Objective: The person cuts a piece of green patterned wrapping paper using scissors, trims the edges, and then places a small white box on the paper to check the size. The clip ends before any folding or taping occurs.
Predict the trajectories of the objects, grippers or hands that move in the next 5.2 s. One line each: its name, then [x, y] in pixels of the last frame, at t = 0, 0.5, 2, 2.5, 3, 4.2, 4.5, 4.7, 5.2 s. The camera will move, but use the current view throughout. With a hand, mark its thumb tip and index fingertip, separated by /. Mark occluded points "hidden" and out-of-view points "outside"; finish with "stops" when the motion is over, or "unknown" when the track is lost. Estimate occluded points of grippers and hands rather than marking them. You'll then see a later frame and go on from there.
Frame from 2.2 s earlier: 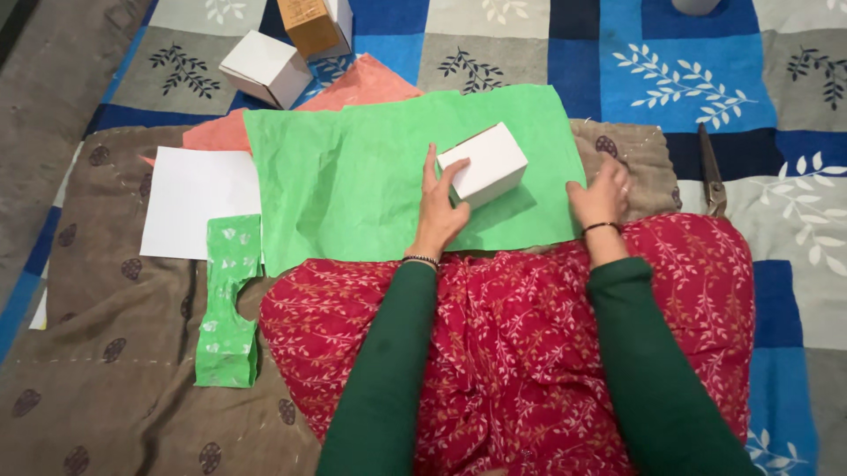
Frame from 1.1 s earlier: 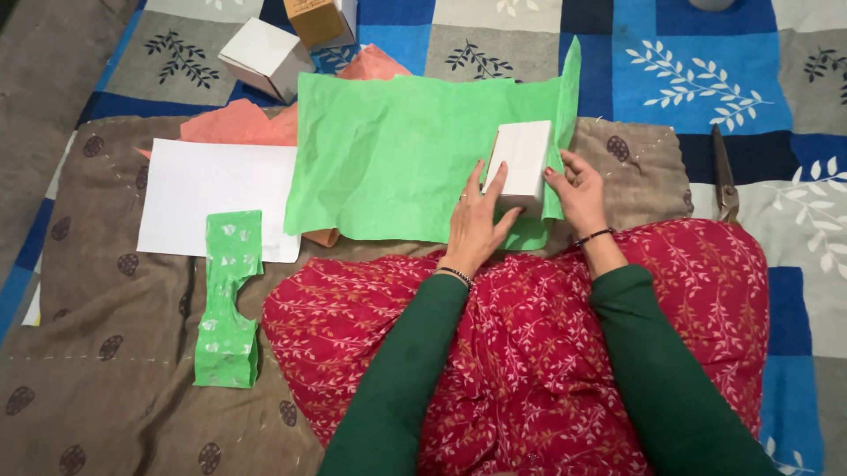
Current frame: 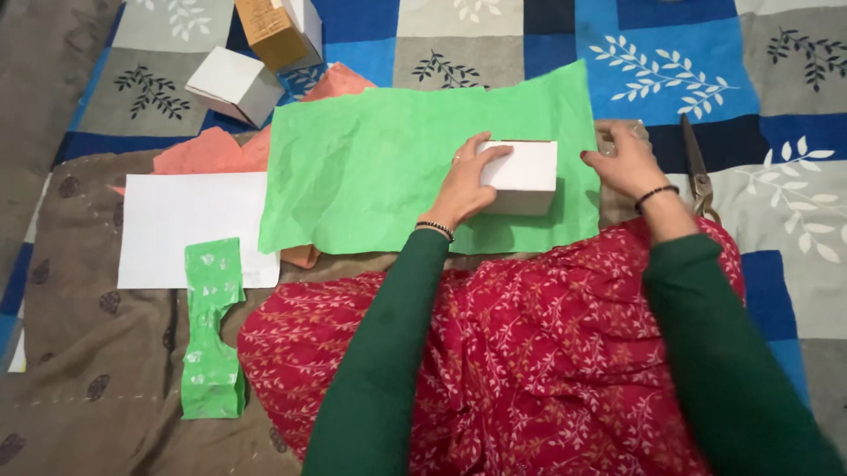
small white box: [517, 175] [516, 171] [516, 174] [502, 174] [494, 164] [494, 169] [497, 150] [499, 147] [517, 170]
large green wrapping paper sheet: [426, 169] [421, 168] [412, 174] [401, 179] [402, 178] [415, 174] [447, 164] [456, 160] [425, 170]
left hand: [487, 189]/[509, 147] [498, 202]/[525, 156] [529, 206]/[491, 150] [516, 186]/[479, 151] [509, 179]/[490, 186] [443, 199]/[440, 197] [509, 202]/[503, 193] [511, 201]/[500, 188] [388, 237]/[372, 237]
right hand: [589, 156]/[610, 131] [572, 181]/[583, 163] [543, 182]/[542, 148] [526, 183]/[528, 145] [517, 179]/[508, 165] [487, 196]/[514, 142] [506, 195]/[511, 143] [507, 190]/[510, 143] [545, 170]/[564, 132]

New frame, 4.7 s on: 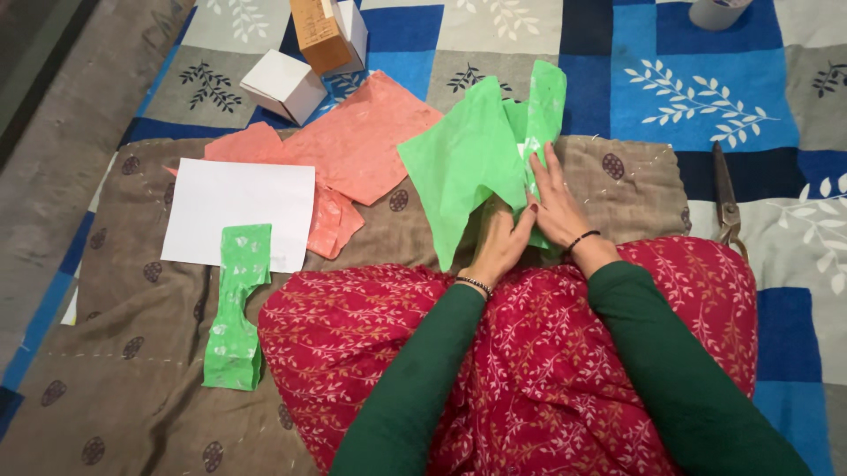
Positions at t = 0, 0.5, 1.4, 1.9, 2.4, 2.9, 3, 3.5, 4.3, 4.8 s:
small white box: [523, 155] [539, 179] [528, 165] [533, 164] [555, 150] [555, 162] [554, 164] [550, 165] [553, 172] [545, 174]
large green wrapping paper sheet: [479, 165] [448, 173] [467, 172] stops
left hand: [531, 208]/[521, 195] [407, 236]/[392, 235] [487, 204]/[489, 193] [534, 199]/[484, 163] [560, 182]/[543, 122] [561, 187]/[535, 151] [561, 187]/[534, 151] [555, 197]/[540, 156] [552, 194]/[530, 136] [546, 193]/[519, 153]
right hand: [528, 198]/[533, 152] [567, 181]/[588, 144] [555, 171]/[566, 149] [585, 161]/[620, 143] [603, 173]/[618, 158] [593, 177]/[598, 153] [594, 178]/[598, 153] [577, 174]/[594, 161] [572, 191]/[594, 169] [573, 193]/[593, 181]

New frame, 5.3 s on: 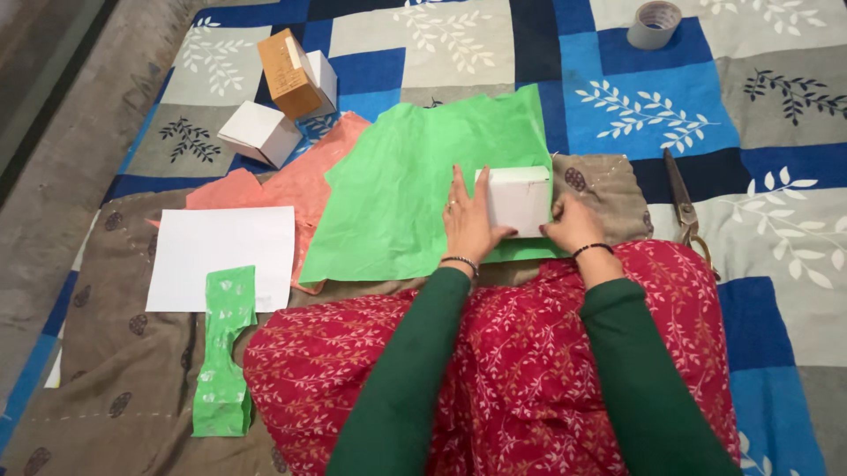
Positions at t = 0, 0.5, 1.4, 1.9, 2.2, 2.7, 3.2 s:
small white box: [513, 202] [520, 185] [511, 186] [509, 183] [507, 181] [504, 177] [520, 198]
large green wrapping paper sheet: [427, 189] [444, 190] [448, 194] [447, 191] [445, 190] [435, 186] [445, 200]
left hand: [510, 232]/[481, 169] [523, 208]/[495, 152] [530, 206]/[504, 160] [527, 204]/[512, 164] [524, 204]/[515, 164] [522, 197]/[496, 151] [518, 211]/[508, 169]
right hand: [543, 228]/[558, 214] [572, 201]/[577, 179] [566, 144]/[565, 136] [581, 113]/[575, 99] [495, 124]/[497, 96] [512, 167]/[508, 160] [529, 264]/[527, 245]

